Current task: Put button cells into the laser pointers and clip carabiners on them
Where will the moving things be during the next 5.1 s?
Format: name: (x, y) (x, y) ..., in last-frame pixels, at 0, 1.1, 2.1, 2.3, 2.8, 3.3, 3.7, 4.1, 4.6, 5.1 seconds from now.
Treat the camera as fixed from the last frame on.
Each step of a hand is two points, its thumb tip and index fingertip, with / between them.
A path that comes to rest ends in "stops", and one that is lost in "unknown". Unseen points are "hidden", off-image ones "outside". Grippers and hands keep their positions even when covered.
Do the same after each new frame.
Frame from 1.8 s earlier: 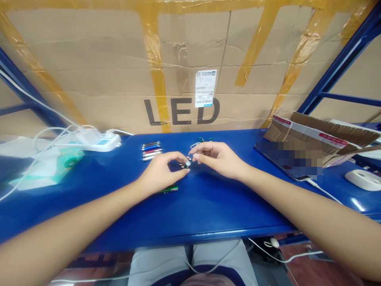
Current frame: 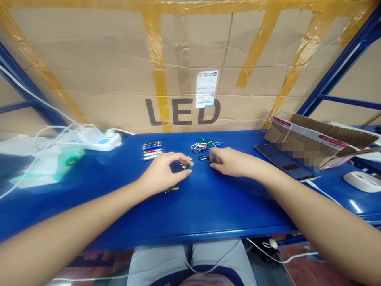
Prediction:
silver end cap: hidden (196, 154) hidden hidden (198, 165) hidden hidden hidden hidden (198, 164)
left hand: (190, 170)/(191, 167) (195, 165)/(195, 159) (192, 168)/(197, 167) (191, 169)/(196, 164) (198, 170)/(197, 168) (195, 171)/(197, 171) (193, 167)/(196, 164) (200, 173)/(198, 171) (193, 168)/(197, 167) (200, 170)/(198, 169)
right hand: (212, 165)/(211, 163) (195, 154)/(196, 155) (193, 160)/(206, 168) (193, 157)/(205, 167) (197, 160)/(212, 167) (191, 160)/(210, 170) (191, 153)/(206, 167) (193, 155)/(212, 169) (190, 152)/(210, 167) (195, 153)/(211, 166)

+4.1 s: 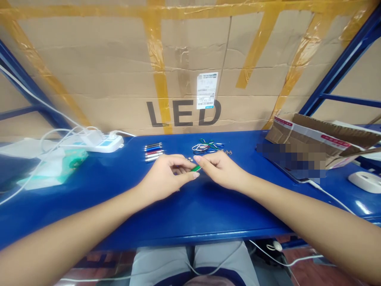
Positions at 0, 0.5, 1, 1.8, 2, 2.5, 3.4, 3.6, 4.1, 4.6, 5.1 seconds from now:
silver end cap: hidden hidden (199, 166) (199, 165) (201, 168) hidden hidden hidden (200, 163) (184, 162) (173, 162)
left hand: (200, 174)/(199, 172) (194, 169)/(198, 168) (200, 171)/(199, 171) (200, 171)/(197, 170) (202, 171)/(199, 175) (193, 173)/(199, 171) (197, 171)/(198, 173) (193, 173)/(197, 170) (202, 169)/(199, 169) (200, 173)/(199, 173) (193, 170)/(196, 168)
right hand: (193, 157)/(213, 170) (191, 154)/(210, 168) (196, 155)/(211, 168) (193, 153)/(209, 168) (198, 159)/(207, 172) (194, 160)/(207, 173) (191, 156)/(210, 172) (192, 157)/(209, 172) (196, 153)/(211, 166) (195, 160)/(211, 171) (194, 155)/(202, 174)

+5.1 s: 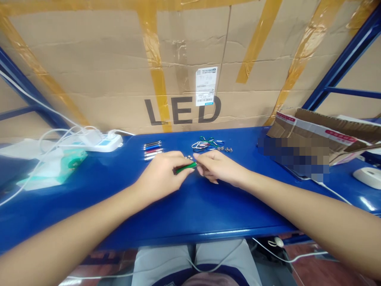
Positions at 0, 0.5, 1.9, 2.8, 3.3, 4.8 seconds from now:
green laser pointer: (186, 167) (159, 161) hidden hidden (147, 154) (147, 154)
blue laser pointer: hidden (166, 177) (166, 177) (169, 171) (185, 166) (186, 165)
silver end cap: (172, 161) (164, 160) hidden hidden (160, 151) (160, 151)
left hand: (192, 169)/(195, 166) (156, 162)/(159, 159) (175, 155)/(168, 164) (168, 174)/(171, 172) (190, 174)/(192, 169) (193, 169)/(193, 165)
right hand: (193, 153)/(202, 172) (195, 168)/(189, 163) (195, 169)/(192, 169) (199, 168)/(196, 168) (198, 167)/(198, 168) (191, 166)/(187, 163)

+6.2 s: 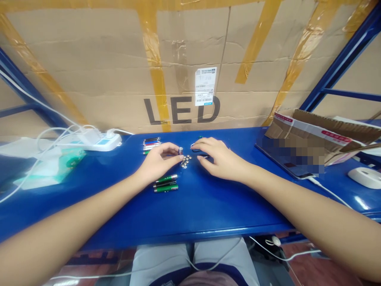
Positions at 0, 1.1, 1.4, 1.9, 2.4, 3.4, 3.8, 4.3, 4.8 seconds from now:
blue laser pointer: (180, 152) (182, 155) (181, 153) (180, 153) (187, 160) (187, 161) stops
small silver button cell: hidden hidden hidden hidden (197, 161) (193, 152) (193, 155) (191, 160) hidden
left hand: (186, 158)/(181, 153) (184, 149)/(182, 146) (182, 148)/(180, 145) (183, 151)/(180, 147) (191, 166)/(190, 160) (188, 164)/(189, 160) (190, 165)/(191, 161) (190, 166)/(191, 162) (190, 165)/(192, 158)
right hand: (199, 157)/(190, 150) (192, 165)/(185, 157) (191, 165)/(185, 162) (198, 161)/(193, 161) (201, 162)/(199, 163) (194, 150)/(194, 152) (194, 155)/(194, 154) (191, 159)/(190, 159) (200, 161)/(196, 160)

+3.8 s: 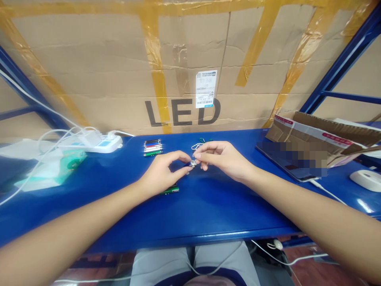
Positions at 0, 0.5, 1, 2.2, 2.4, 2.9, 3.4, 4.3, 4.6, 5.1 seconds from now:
blue laser pointer: (190, 164) (189, 165) (191, 163) (186, 156) (190, 162) (190, 164) (189, 160) (183, 156) stops
bunch of metal end caps: hidden hidden hidden hidden hidden hidden hidden hidden (219, 149) (213, 160)
left hand: (191, 167)/(192, 164) (192, 169)/(193, 165) (191, 167)/(193, 161) (193, 164)/(192, 158) (194, 169)/(193, 163) (195, 170)/(193, 163) (193, 167)/(190, 161) (189, 161)/(185, 156) stops
right hand: (196, 157)/(195, 156) (192, 161)/(191, 161) (201, 163)/(197, 162) (198, 157)/(194, 157) (198, 159)/(194, 158) (194, 169)/(188, 161) (203, 152)/(201, 153) (216, 157)/(221, 150) (216, 151)/(219, 148) (215, 164)/(214, 164)

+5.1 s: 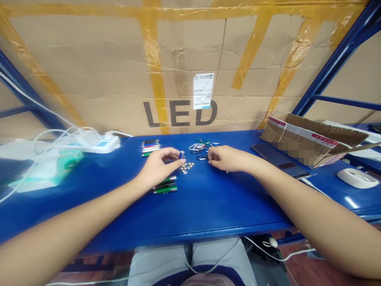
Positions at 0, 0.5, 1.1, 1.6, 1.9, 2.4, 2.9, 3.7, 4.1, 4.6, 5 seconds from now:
blue laser pointer: (182, 156) (182, 157) (184, 160) (187, 164) (188, 166) (187, 161) (181, 178) (190, 166) (188, 163) (189, 169) (166, 157)
silver end cap: hidden hidden (211, 138) (193, 159) (193, 162) (193, 157) (194, 170) (193, 165) (191, 160) (193, 165) (173, 157)
left hand: (187, 161)/(183, 157) (187, 162)/(184, 157) (190, 166)/(186, 161) (191, 169)/(189, 163) (192, 171)/(191, 166) (191, 165)/(191, 162) (190, 174)/(194, 180) (188, 169)/(191, 170) (190, 163)/(191, 169) (196, 167)/(191, 180) (171, 157)/(172, 156)
right hand: (211, 163)/(211, 164) (214, 153)/(213, 152) (210, 136)/(214, 131) (195, 158)/(196, 157) (195, 161)/(194, 160) (194, 157)/(197, 162) (196, 172)/(196, 176) (187, 161)/(199, 170) (189, 154)/(199, 165) (191, 159)/(198, 173) (191, 160)/(195, 167)

